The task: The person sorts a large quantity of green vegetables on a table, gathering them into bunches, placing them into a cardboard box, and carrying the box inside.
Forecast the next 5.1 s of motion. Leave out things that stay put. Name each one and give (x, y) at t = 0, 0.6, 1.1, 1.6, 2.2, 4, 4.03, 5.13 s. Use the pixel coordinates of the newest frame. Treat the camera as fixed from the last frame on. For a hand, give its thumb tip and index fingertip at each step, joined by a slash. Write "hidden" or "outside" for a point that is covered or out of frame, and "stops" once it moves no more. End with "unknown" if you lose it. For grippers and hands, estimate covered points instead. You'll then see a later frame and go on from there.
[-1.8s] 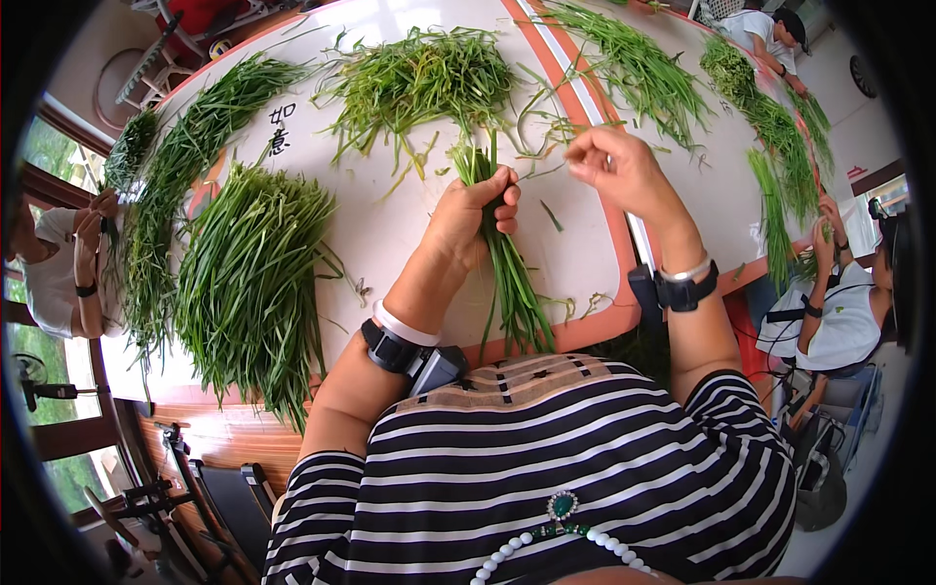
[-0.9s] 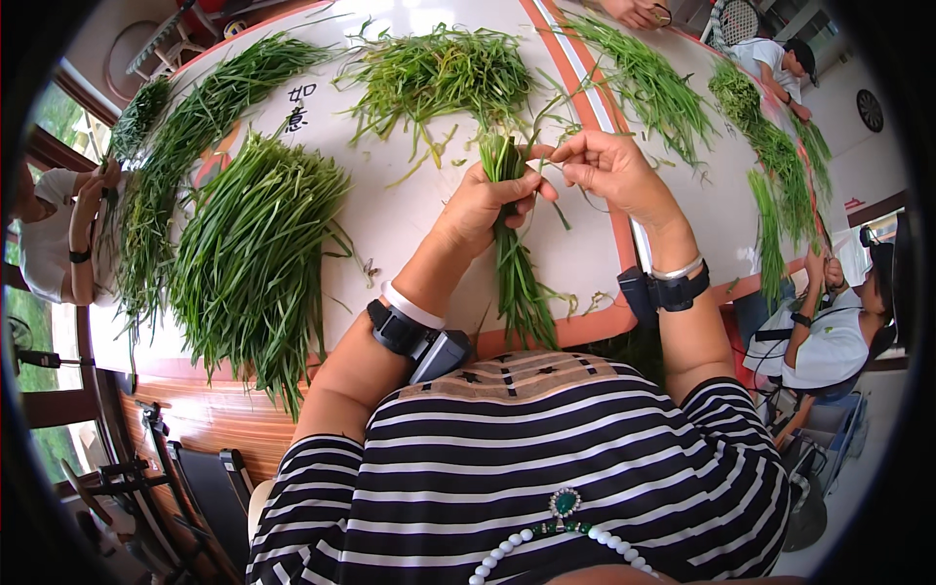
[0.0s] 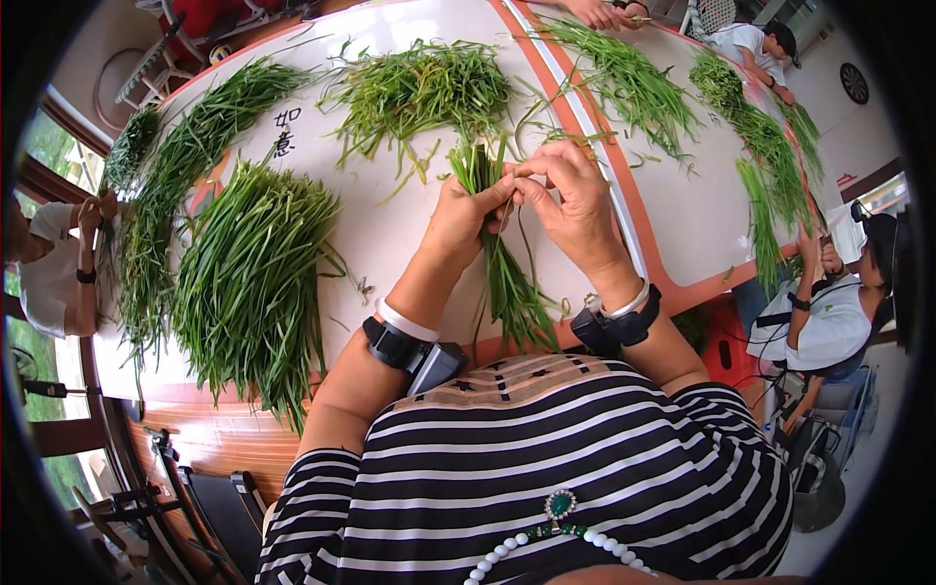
single chive stalk: hidden hidden hidden (589, 185) (538, 204) (512, 211) (512, 210) (514, 222)
left hand: (513, 177)/(519, 176) (525, 186)/(530, 187) (499, 164)/(511, 176) (492, 160)/(485, 195) (487, 158)/(501, 165) (488, 156)/(494, 153) (488, 157)/(493, 156) (506, 176)/(512, 195)
right hand: (521, 183)/(522, 169) (525, 166)/(518, 167) (554, 120)/(571, 129) (583, 168)/(584, 169) (515, 169)/(511, 162) (500, 170)/(507, 179) (500, 170)/(507, 178) (509, 136)/(496, 127)

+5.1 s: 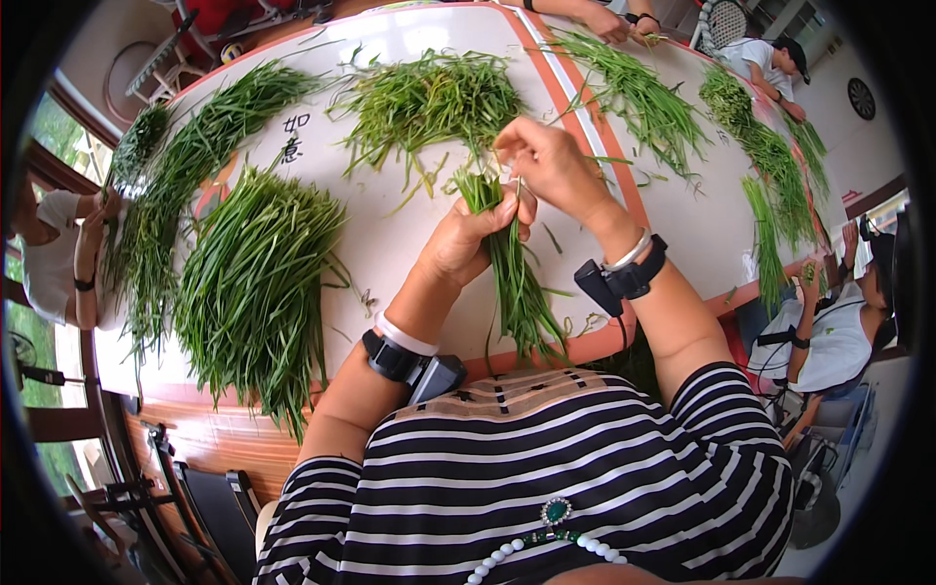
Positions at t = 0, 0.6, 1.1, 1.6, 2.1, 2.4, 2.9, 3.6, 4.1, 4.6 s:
bunch of green chives: (507, 260) (497, 259) (492, 256) (493, 261) (491, 252) (481, 242) (463, 266) (487, 280) (451, 259) (502, 261)
single chive stalk: hidden hidden hidden (607, 118) (525, 213) (536, 210) (535, 205) (505, 215) (523, 203) (519, 192)
left hand: (513, 195)/(518, 214) (496, 177)/(505, 200) (494, 177)/(503, 200) (489, 174)/(499, 194) (472, 162)/(486, 160) (449, 158)/(459, 157) (430, 184)/(436, 179) (478, 197)/(488, 202) (442, 168)/(455, 168) (502, 171)/(509, 188)
right hand: (517, 153)/(504, 143) (588, 98)/(584, 99) (575, 115)/(573, 113) (616, 84)/(610, 85) (509, 178)/(501, 178) (524, 164)/(521, 169) (533, 153)/(530, 159) (504, 171)/(499, 179) (534, 155)/(531, 159) (533, 152)/(527, 157)

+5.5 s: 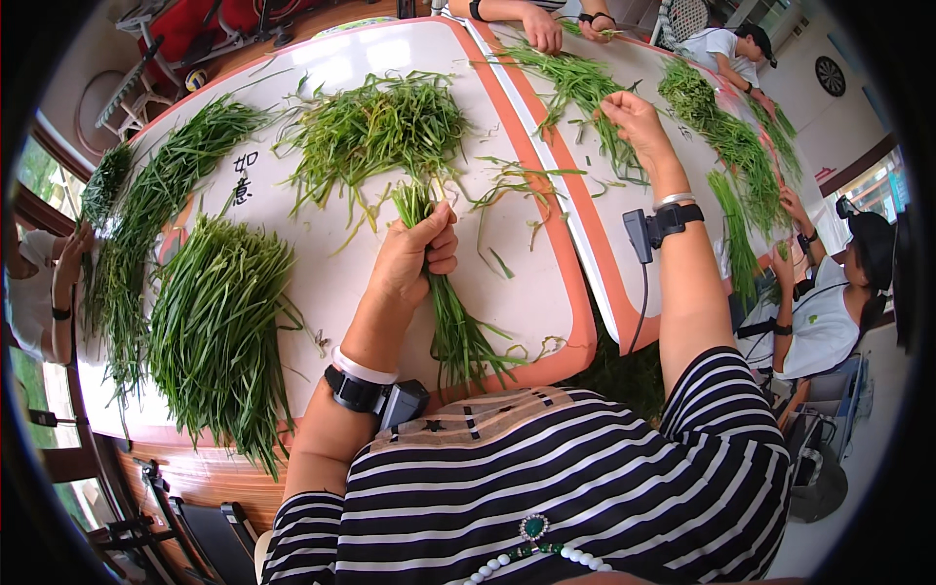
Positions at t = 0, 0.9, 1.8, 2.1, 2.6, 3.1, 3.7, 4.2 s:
bunch of green chives: (440, 290) (433, 282) (400, 379) (357, 374) (408, 315) (405, 304) (401, 310) (393, 314)
single chive stalk: (603, 117) (482, 262) (483, 267) (483, 270) (443, 228) (421, 283) (417, 291) hidden
left hand: (446, 203)/(446, 223) (410, 186)/(427, 199) (418, 316)/(426, 329) (339, 284)/(360, 288) (374, 220)/(387, 232) (375, 213)/(399, 215) (364, 215)/(390, 223) (365, 217)/(381, 250)
right hand: (601, 105)/(601, 108) (517, 165)/(517, 164) (452, 298)/(449, 288) (515, 213)/(516, 215) (463, 228)/(468, 220) (402, 234)/(407, 237) (429, 209)/(429, 214) (399, 163)/(410, 181)

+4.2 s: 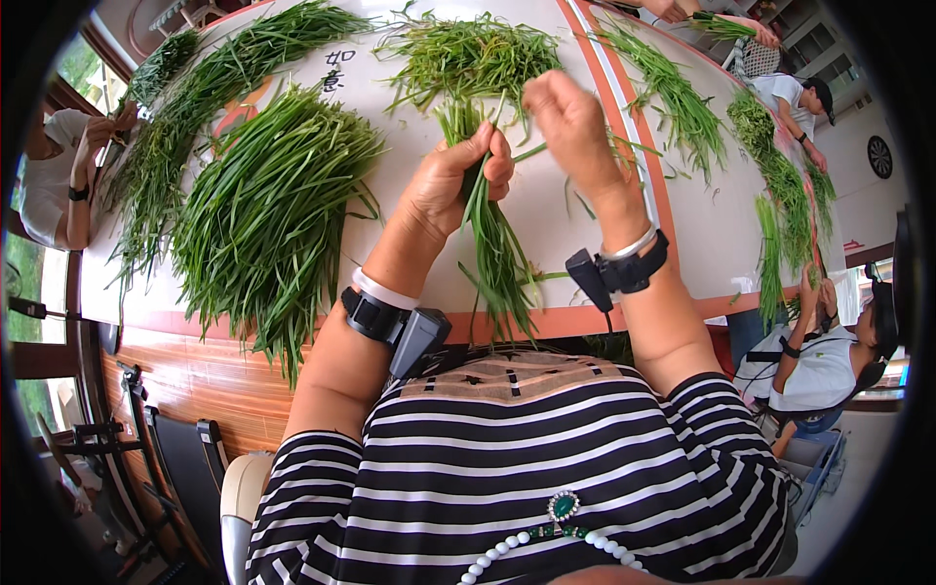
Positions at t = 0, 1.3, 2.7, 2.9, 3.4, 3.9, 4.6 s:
green chive leaf: (531, 152) (586, 177) hidden hidden hidden hidden hidden
left hand: (487, 121)/(495, 154) (485, 127)/(511, 132) (477, 127)/(486, 142) stops
right hand: (531, 83)/(532, 104) (559, 156)/(554, 149) (631, 127)/(634, 124) (629, 139)/(633, 136) (590, 140)/(597, 132) (572, 143)/(584, 140) (611, 94)/(610, 90)

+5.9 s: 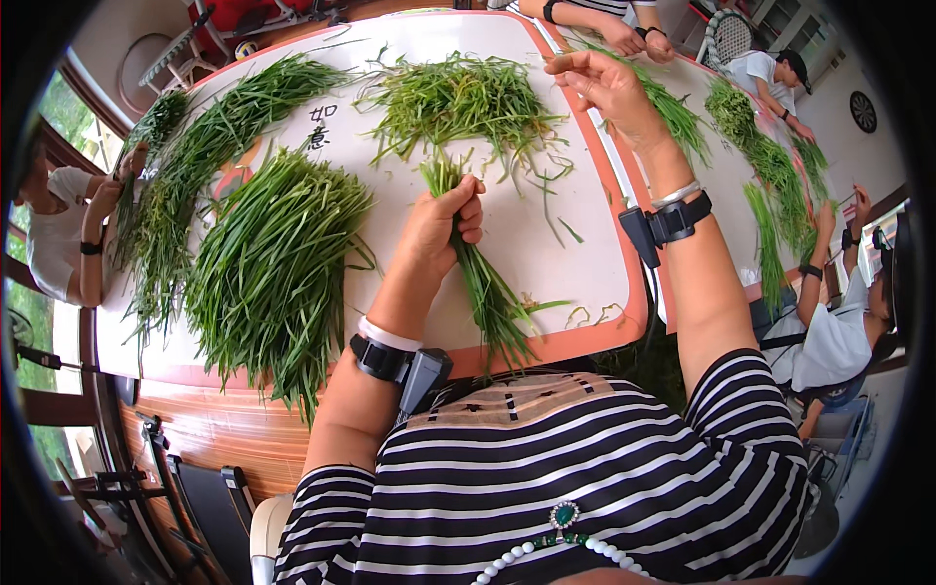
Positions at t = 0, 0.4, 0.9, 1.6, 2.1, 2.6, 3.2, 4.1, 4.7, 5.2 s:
bunch of green chives: (471, 260) (470, 264) (465, 264) (499, 271) (490, 247) (491, 238) stops
left hand: (469, 176)/(475, 192) (474, 178)/(478, 194) (461, 179)/(466, 194) (498, 180)/(507, 202) (472, 159)/(486, 180) (459, 157)/(475, 174) (447, 156)/(463, 175) (451, 153)/(468, 171) unknown
right hand: (568, 81)/(556, 76) (560, 219)/(569, 226) (518, 160)/(514, 155) (530, 222)/(522, 215) (509, 113)/(506, 109) (449, 121)/(450, 118) (441, 109)/(449, 107) (501, 72)/(497, 73) (497, 61)/(492, 57) (481, 44)/(482, 46)

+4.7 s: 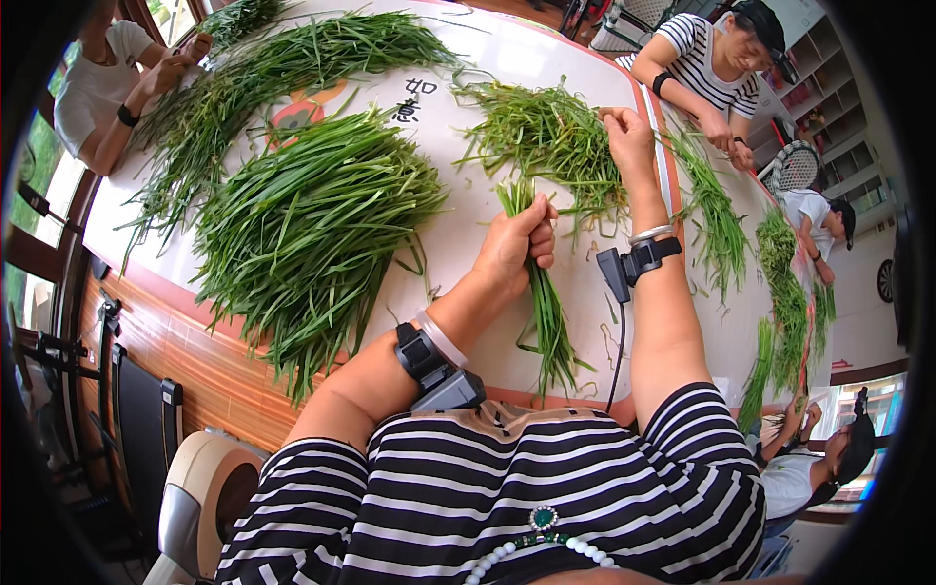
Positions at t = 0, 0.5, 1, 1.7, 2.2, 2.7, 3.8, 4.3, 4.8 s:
bunch of green chives: (542, 284) (543, 284) (536, 284) (540, 288) (545, 282) (559, 277) (213, 127) hidden hidden
thin yellowish chive stalk: hidden hidden (604, 135) (674, 137) (639, 107) hidden hidden hidden hidden
right hand: (606, 116)/(603, 109) (601, 93)/(600, 95) (617, 138)/(603, 130) (705, 138)/(698, 128) (649, 103)/(647, 84) (607, 238)/(593, 228) (584, 261)/(575, 259) (580, 265)/(572, 264) (577, 269)/(568, 268)

